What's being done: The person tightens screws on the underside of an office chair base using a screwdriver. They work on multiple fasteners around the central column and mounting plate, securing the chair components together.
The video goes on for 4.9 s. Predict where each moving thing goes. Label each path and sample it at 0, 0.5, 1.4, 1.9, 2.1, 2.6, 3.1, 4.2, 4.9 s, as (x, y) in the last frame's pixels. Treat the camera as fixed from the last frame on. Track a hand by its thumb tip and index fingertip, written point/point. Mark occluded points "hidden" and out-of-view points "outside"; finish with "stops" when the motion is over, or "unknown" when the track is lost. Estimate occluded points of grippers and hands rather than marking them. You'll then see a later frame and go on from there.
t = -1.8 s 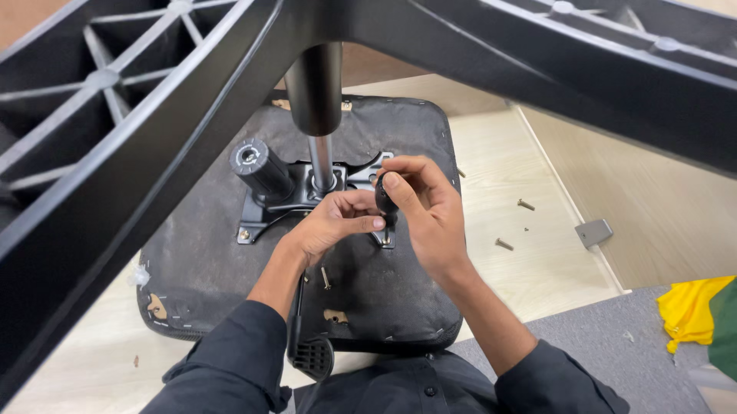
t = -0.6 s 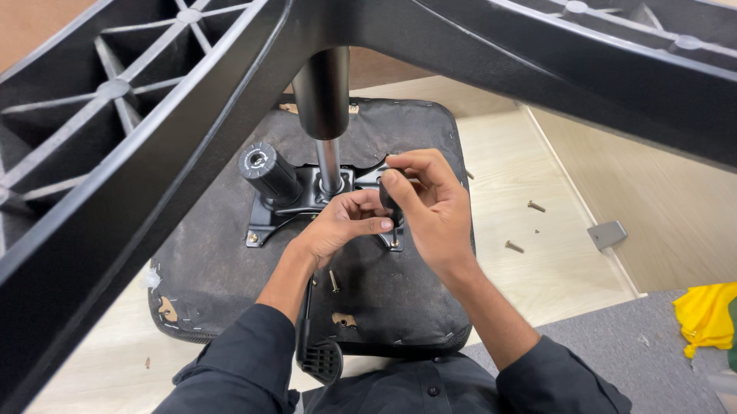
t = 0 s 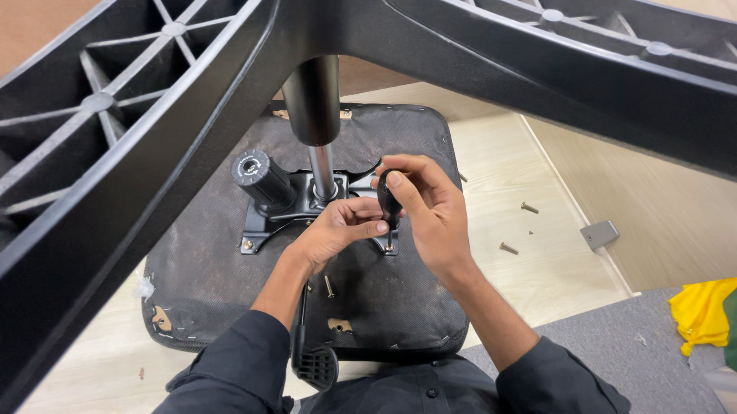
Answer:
left hand: (386, 228)/(394, 210) (386, 226)/(391, 210) (390, 227)/(396, 211) (391, 226)/(396, 211) (392, 229)/(402, 214) (392, 229)/(401, 212) (391, 227)/(395, 212) (392, 233)/(392, 221) (393, 236)/(388, 224)

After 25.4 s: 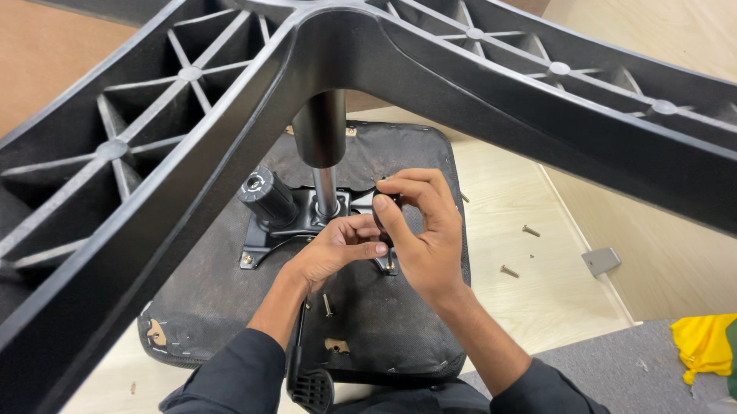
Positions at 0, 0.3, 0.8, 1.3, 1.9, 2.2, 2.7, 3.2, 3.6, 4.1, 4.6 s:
black-handled screwdriver: (387, 229) (388, 227) (388, 226) (385, 224) (385, 223) (388, 224) (388, 225) (389, 224) (387, 223) (392, 226) (400, 219)
left hand: (385, 251)/(393, 228) (386, 251)/(393, 229) (386, 250)/(391, 231) (386, 244)/(392, 226) (388, 246)/(393, 232) (388, 243)/(396, 227) (386, 240)/(398, 226) (385, 242)/(397, 225) (386, 243)/(397, 228) (393, 272)/(395, 264) (398, 271)/(392, 261)
right hand: (380, 202)/(380, 188) (378, 208)/(381, 191) (374, 208)/(378, 189) (382, 203)/(379, 187) (366, 213)/(376, 191) (385, 191)/(382, 180) (386, 195)/(384, 181) (388, 193)/(383, 182) (393, 190)/(375, 184) (394, 193)/(387, 185) (398, 188)/(401, 173)

